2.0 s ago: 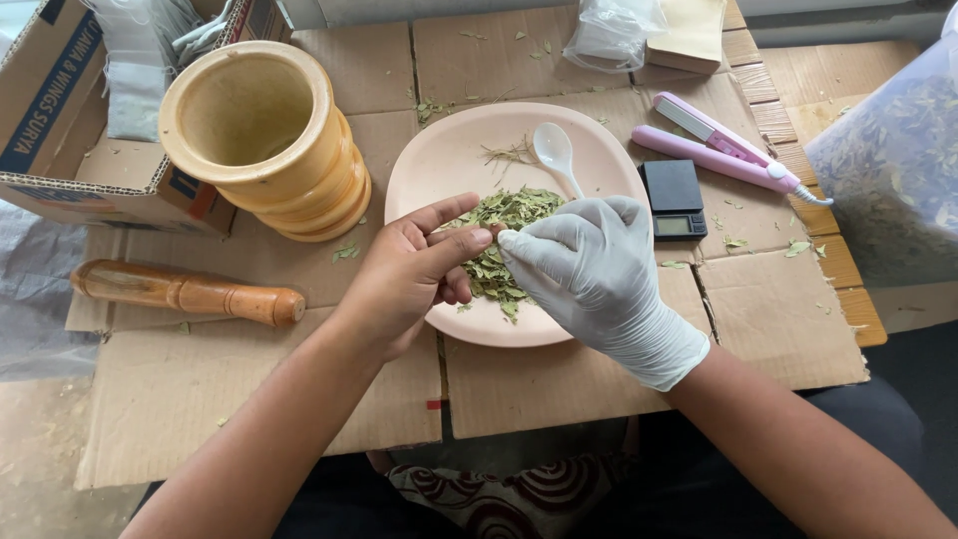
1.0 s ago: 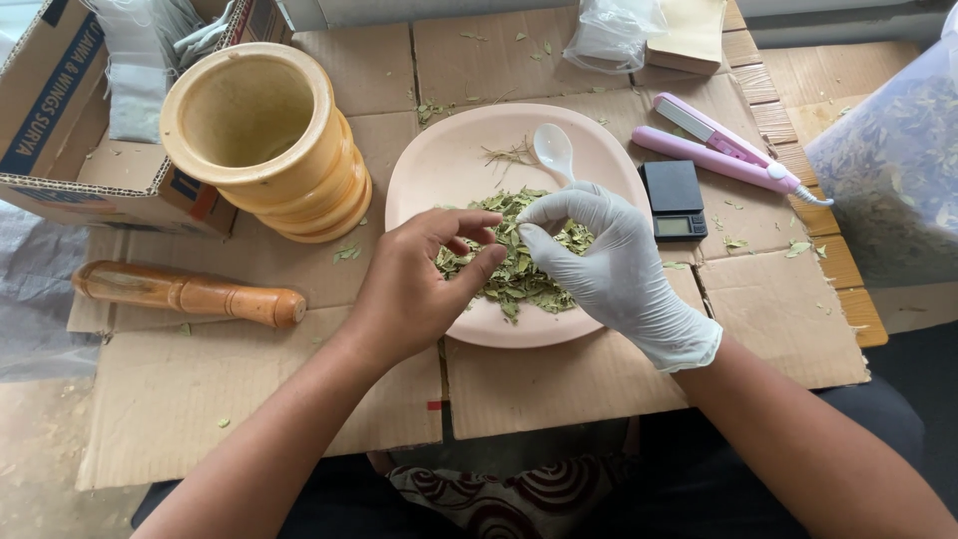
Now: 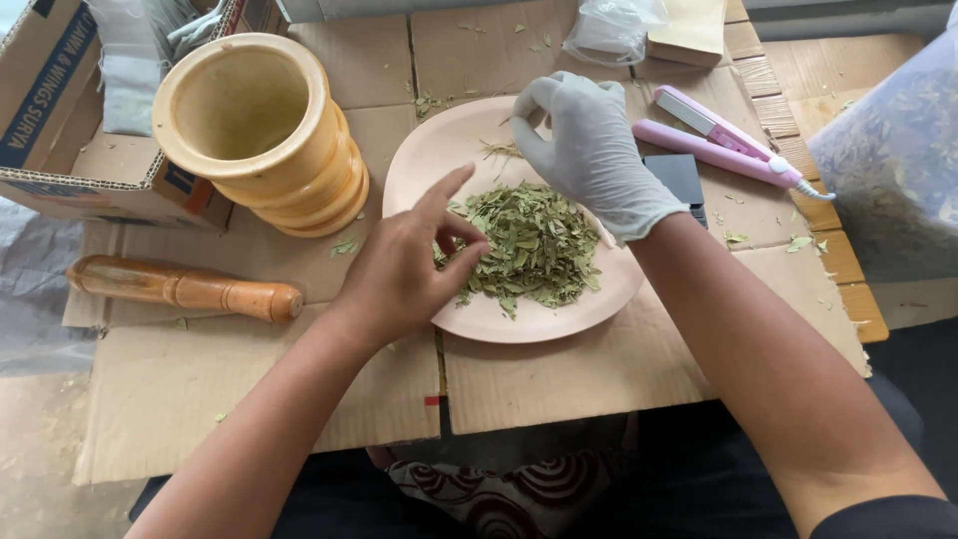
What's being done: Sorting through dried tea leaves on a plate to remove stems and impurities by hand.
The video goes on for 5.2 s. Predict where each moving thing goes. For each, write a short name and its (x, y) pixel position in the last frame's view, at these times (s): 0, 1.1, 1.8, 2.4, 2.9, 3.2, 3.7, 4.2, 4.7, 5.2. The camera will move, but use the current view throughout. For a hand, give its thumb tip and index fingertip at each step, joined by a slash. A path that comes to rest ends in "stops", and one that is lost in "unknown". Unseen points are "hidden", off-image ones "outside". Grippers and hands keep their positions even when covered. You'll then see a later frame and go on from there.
left hand: (484, 252)/(470, 166) (494, 258)/(471, 150) (489, 278)/(500, 181) (487, 265)/(492, 173) (476, 255)/(475, 160) (490, 249)/(458, 147) (491, 248)/(464, 153) (500, 251)/(504, 229) (490, 240)/(492, 237) (465, 215)/(470, 205)
right hand: (520, 123)/(520, 124) (510, 244)/(500, 235) (541, 213)/(536, 210) (521, 239)/(517, 235) (518, 247)/(512, 244) (514, 239)/(510, 234) (514, 236)/(513, 232) (522, 228)/(524, 234) (507, 234)/(510, 236) (509, 202)/(509, 209)

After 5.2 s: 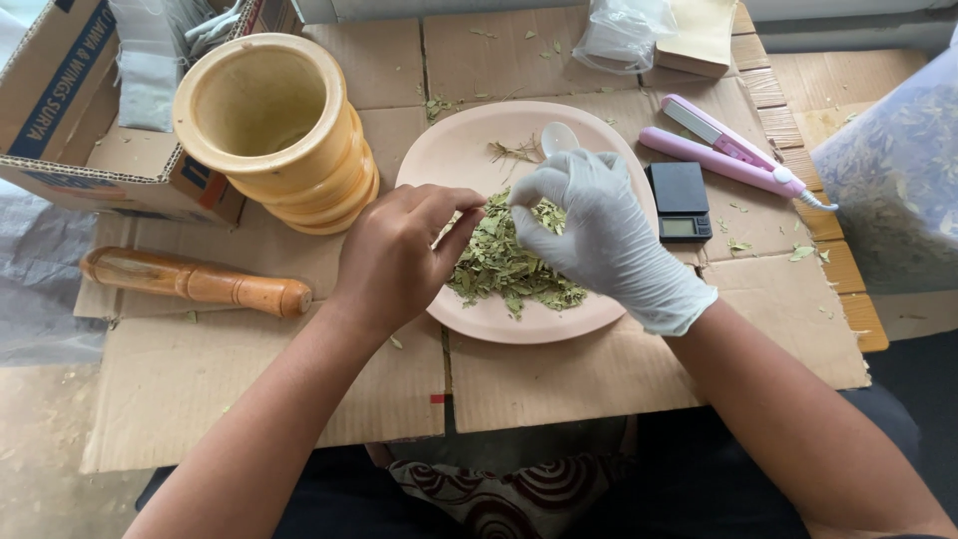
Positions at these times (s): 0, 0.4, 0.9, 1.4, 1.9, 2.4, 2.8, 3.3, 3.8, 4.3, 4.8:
left hand: (475, 216)/(481, 206) (465, 232)/(472, 217) (473, 280)/(475, 255) (477, 259)/(479, 250) (481, 253)/(489, 247) (474, 278)/(483, 265) (493, 273)/(478, 265) (480, 251)/(487, 240) (481, 242)/(487, 236) (476, 237)/(489, 208) (478, 240)/(491, 214)
right hand: (518, 205)/(517, 212) (520, 148)/(517, 140) (500, 263)/(496, 241) (508, 252)/(505, 246) (510, 252)/(500, 244) (506, 259)/(499, 252) (508, 257)/(504, 251) (517, 245)/(516, 239) (522, 238)/(517, 234) (514, 233)/(508, 235) (510, 233)/(509, 240)

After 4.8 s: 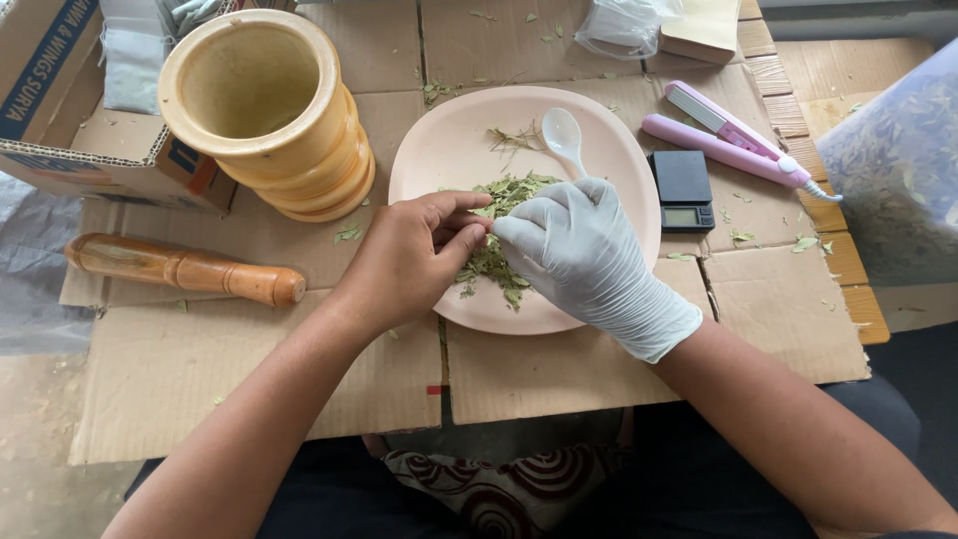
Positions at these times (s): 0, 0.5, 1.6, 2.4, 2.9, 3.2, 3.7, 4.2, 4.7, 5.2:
pile of dried green tea leaves: (500, 240) (500, 240) (500, 240) (500, 240) (500, 240) (500, 240) (500, 240) (500, 240) (517, 239) (521, 239)
left hand: (477, 229)/(490, 202) (479, 233)/(494, 207) (482, 240)/(494, 169) (490, 233)/(496, 166) (486, 227)/(491, 166) (484, 223)/(489, 162) (483, 245)/(489, 199) (463, 290)/(473, 211) (477, 271)/(474, 224) (489, 260)/(492, 207)
right hand: (509, 223)/(509, 230) (506, 220)/(503, 230) (505, 224)/(500, 228) (512, 221)/(507, 223) (513, 216)/(511, 218) (512, 204)/(507, 208) (499, 133)/(496, 121) (576, 222)/(545, 194) (564, 268)/(537, 219) (554, 247)/(529, 227)

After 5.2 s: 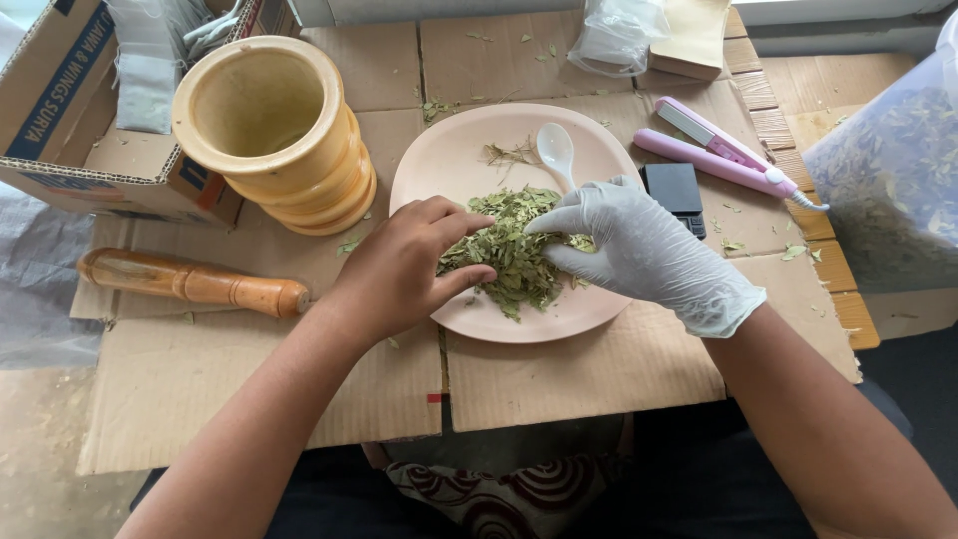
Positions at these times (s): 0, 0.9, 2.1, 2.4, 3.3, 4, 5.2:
left hand: (487, 270)/(489, 219) (505, 258)/(516, 230) (484, 287)/(493, 250) (479, 285)/(492, 251) (505, 272)/(508, 261) (507, 263)/(504, 264) (501, 244)/(507, 237)
right hand: (549, 258)/(525, 239) (537, 251)/(515, 246) (537, 277)/(513, 260) (535, 292)/(521, 279) (535, 272)/(536, 268) (531, 272)/(533, 262) (519, 246)/(513, 242)

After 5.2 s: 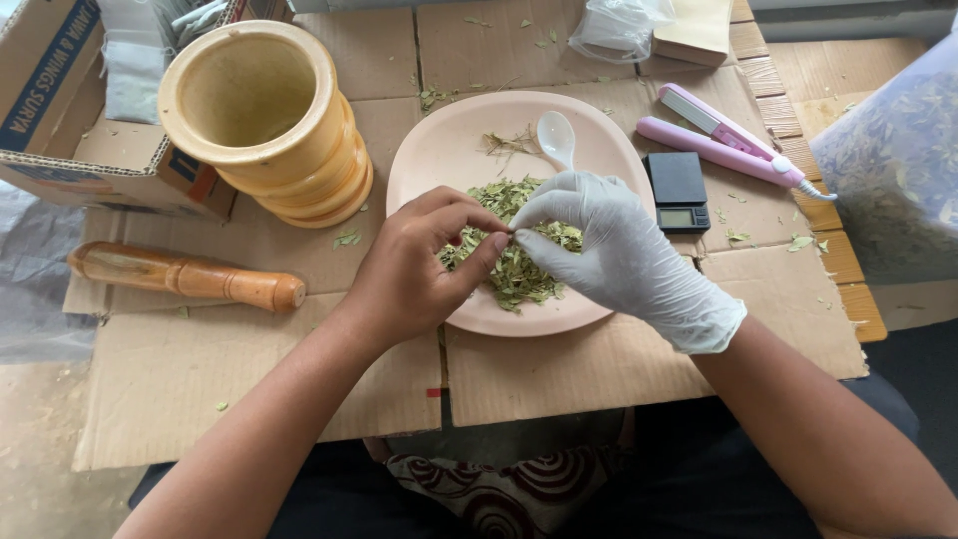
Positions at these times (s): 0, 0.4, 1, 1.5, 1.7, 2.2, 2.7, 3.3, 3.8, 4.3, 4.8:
left hand: (501, 236)/(506, 229) (478, 240)/(484, 187) (486, 255)/(485, 191) (476, 244)/(474, 205) (475, 244)/(475, 207) (474, 242)/(474, 211) (472, 240)/(476, 212) (518, 251)/(521, 227) (498, 216)/(501, 210) (487, 210)/(492, 182) (445, 237)/(463, 203)
right hand: (519, 238)/(513, 234) (518, 140)/(512, 137) (588, 193)/(574, 182) (575, 215)/(556, 192) (569, 217)/(556, 200) (576, 219)/(558, 212) (571, 221)/(566, 208) (527, 239)/(524, 228) (524, 230)/(512, 198) (521, 174)/(509, 168) (532, 193)/(508, 182)

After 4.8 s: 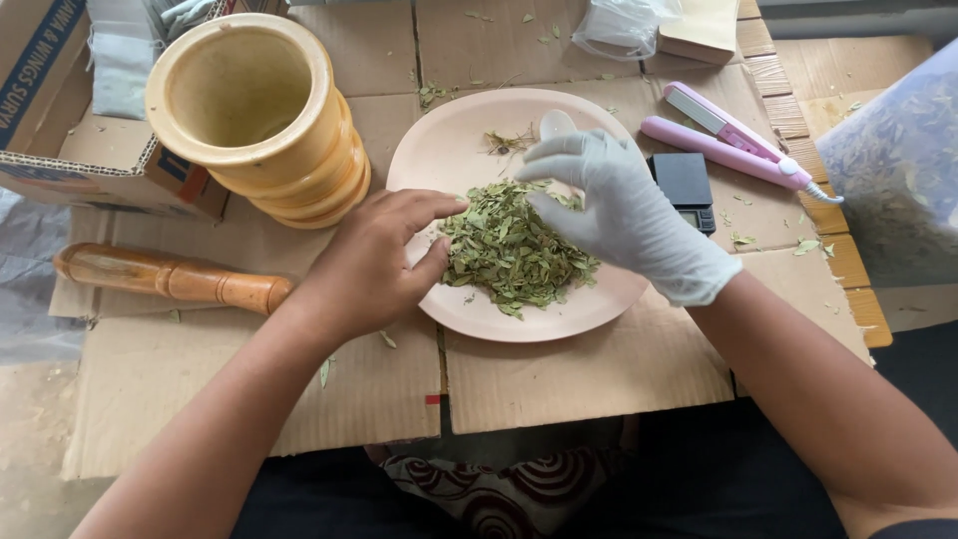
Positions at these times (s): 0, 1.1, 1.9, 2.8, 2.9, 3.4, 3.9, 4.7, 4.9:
pile of dried green tea leaves: (513, 246) (513, 246) (513, 246) (513, 246) (513, 246) (513, 246) (513, 246) (538, 252) (533, 258)
left hand: (445, 241)/(464, 206) (451, 270)/(477, 259) (466, 252)/(469, 247) (468, 235)/(471, 229) (471, 234)/(467, 223) (483, 233)/(485, 173) (488, 288)/(480, 200) (526, 293)/(509, 184) (527, 297)/(512, 188)
right hand: (534, 196)/(510, 184) (489, 278)/(498, 273) (503, 259)/(511, 257) (504, 235)/(502, 233) (505, 230)/(504, 228) (530, 152)/(528, 140) (587, 234)/(518, 189) (577, 214)/(514, 181) (564, 221)/(501, 190)

